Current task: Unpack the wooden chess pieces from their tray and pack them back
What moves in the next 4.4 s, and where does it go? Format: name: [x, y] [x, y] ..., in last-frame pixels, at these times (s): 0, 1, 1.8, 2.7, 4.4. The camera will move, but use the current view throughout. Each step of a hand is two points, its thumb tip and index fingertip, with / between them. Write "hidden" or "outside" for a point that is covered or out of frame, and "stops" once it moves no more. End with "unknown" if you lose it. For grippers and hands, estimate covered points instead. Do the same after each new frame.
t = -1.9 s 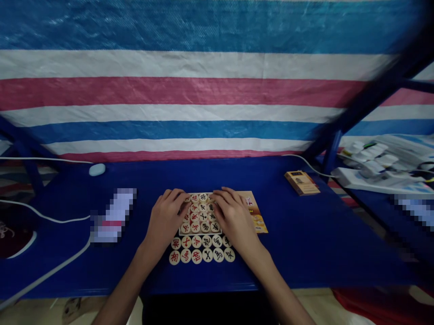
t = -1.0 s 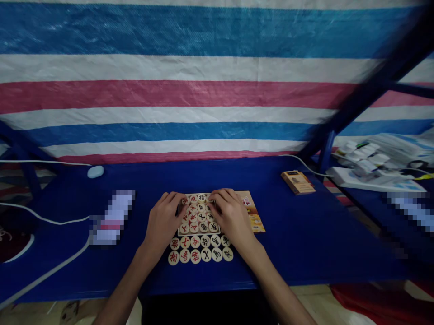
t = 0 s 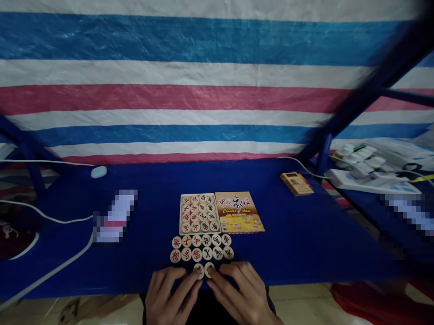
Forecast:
round wooden piece, red cannon character: [195, 198] [195, 198] [195, 200] [191, 196] [187, 271]
round wooden piece, black general character: [203, 197] [203, 197] [202, 199] [205, 200] [222, 269]
left hand: [191, 279]/[199, 273] [187, 193]/[189, 195] [195, 204]/[195, 202] [189, 202]/[189, 197] [164, 262]/[172, 260]
right hand: [219, 281]/[210, 271] [210, 202]/[208, 200] [205, 205]/[199, 200] [210, 206]/[204, 198] unknown

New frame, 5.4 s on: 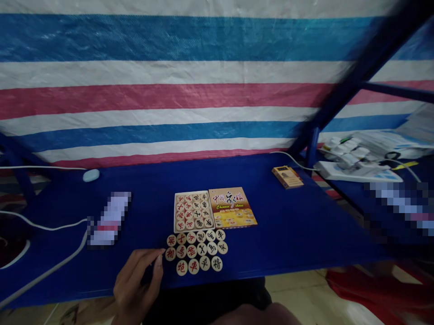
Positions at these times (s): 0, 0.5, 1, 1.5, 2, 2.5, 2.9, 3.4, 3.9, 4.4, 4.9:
round wooden piece, red character: [189, 216] [189, 216] [189, 216] [189, 216] [189, 214] [189, 215] [189, 215] [188, 216] [189, 238] stops
round wooden piece, black character: [198, 214] [198, 214] [198, 214] [198, 214] [197, 213] [198, 213] [198, 213] [199, 214] [199, 237] stops
left hand: [158, 258]/[164, 254] [157, 257]/[163, 254] [158, 256]/[163, 254] [178, 228]/[181, 224] [188, 214]/[185, 217] [188, 215]/[186, 217] [188, 215]/[186, 217] [186, 218]/[185, 215] [186, 247]/[191, 238] [182, 245]/[189, 237] [191, 209]/[190, 204]

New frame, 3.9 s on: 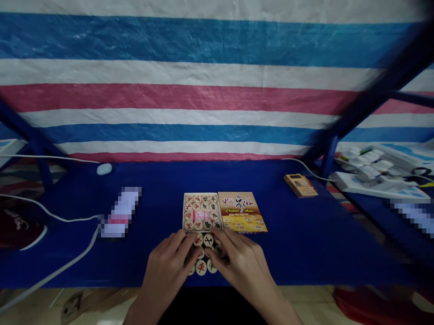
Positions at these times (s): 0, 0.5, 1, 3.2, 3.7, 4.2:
left hand: [196, 247]/[200, 239] [191, 245]/[199, 238] [200, 210]/[199, 205] unknown
right hand: [212, 247]/[210, 232] [218, 247]/[212, 244] [211, 206]/[209, 204] [224, 192]/[218, 191] stops

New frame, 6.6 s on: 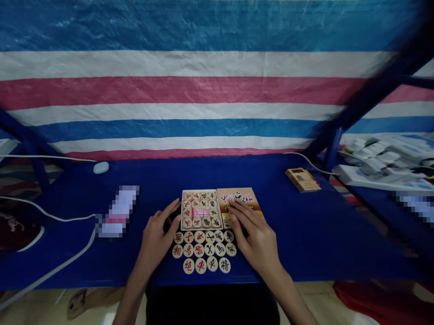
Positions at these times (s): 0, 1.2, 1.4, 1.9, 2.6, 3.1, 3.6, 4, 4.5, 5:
round wooden piece, red character: [196, 203] [190, 207] [184, 230] [188, 238] stops
round wooden piece, black character: [204, 203] [214, 210] [221, 235] [221, 240] [218, 236] stops
round wooden piece, red character: [196, 196] [196, 196] [196, 196] [196, 196] [196, 196] [196, 196] [196, 196] [196, 196] [193, 197] [172, 232]
round wooden piece, black character: [204, 196] [204, 196] [204, 196] [204, 196] [204, 196] [204, 196] [204, 196] [204, 196] [204, 198] [231, 232]
left hand: [178, 217]/[179, 199] [190, 210]/[190, 201] [181, 235]/[184, 222] [185, 247]/[191, 231] [184, 245]/[189, 230] [180, 241]/[185, 230] [190, 192]/[191, 195] [191, 197]/[195, 195] [193, 201]/[196, 196] [172, 238]/[172, 228]
right hand: [234, 220]/[227, 207] [218, 216]/[217, 208] [228, 240]/[224, 229] [229, 248]/[223, 236] [225, 245]/[218, 230] [227, 243]/[220, 230] [207, 197]/[206, 195] [207, 198]/[206, 195] [205, 201]/[207, 198] [236, 240]/[233, 227]

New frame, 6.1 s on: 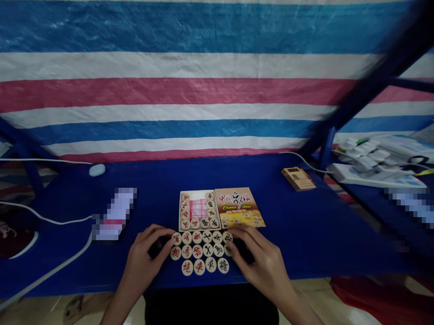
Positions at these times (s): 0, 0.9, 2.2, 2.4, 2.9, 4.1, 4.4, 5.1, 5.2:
round wooden piece, red advisor character: [184, 205] [185, 205] [189, 205] [190, 206] [192, 209] [196, 252] stops
round wooden piece, black character: [210, 204] [211, 203] [204, 204] [203, 205] [202, 206] [210, 251] stops
left hand: [174, 240]/[175, 235] [186, 199]/[188, 200] [185, 206]/[188, 204] [188, 208]/[191, 205] [192, 212]/[193, 205] [193, 260]/[197, 248] [191, 258]/[196, 248] [182, 196]/[186, 195] [182, 197]/[187, 195]
right hand: [235, 245]/[229, 233] [213, 199]/[212, 203] [210, 205]/[206, 203] [207, 207]/[206, 202] [203, 209]/[204, 203] [219, 262]/[211, 247] [220, 261]/[211, 247] [213, 198]/[209, 196] [214, 199]/[210, 196]

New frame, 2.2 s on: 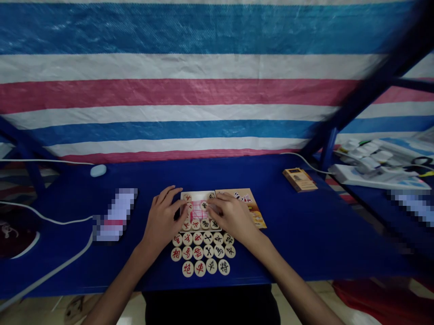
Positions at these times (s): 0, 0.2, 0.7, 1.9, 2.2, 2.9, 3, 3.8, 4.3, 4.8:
round wooden piece, red advisor character: [189, 206] [190, 207] [193, 210] [197, 253] stops
round wooden piece, black character: [205, 205] [204, 206] [202, 207] [210, 252] stops
round wooden piece, red character: [187, 198] [187, 198] [187, 198] [187, 198] [187, 198] [187, 198] [186, 198] [188, 203] [186, 222] [185, 255]
round wooden piece, black character: [211, 196] [211, 196] [211, 196] [211, 196] [211, 196] [212, 197] [211, 197] [207, 203] [215, 221] [224, 255]
left hand: [185, 207]/[188, 205] [188, 209]/[191, 206] [193, 213]/[193, 206] [193, 262]/[197, 249] [191, 259]/[196, 249] [183, 197]/[186, 196] [182, 198]/[187, 195] [190, 206]/[192, 201] [182, 227]/[185, 216] [180, 260]/[187, 250]
right hand: [210, 206]/[207, 204] [207, 208]/[206, 203] [204, 210]/[204, 204] [219, 264]/[212, 248] [220, 263]/[211, 249] [213, 199]/[210, 197] [214, 200]/[210, 197] [207, 207]/[207, 203] [220, 229]/[217, 216] [231, 267]/[224, 251]

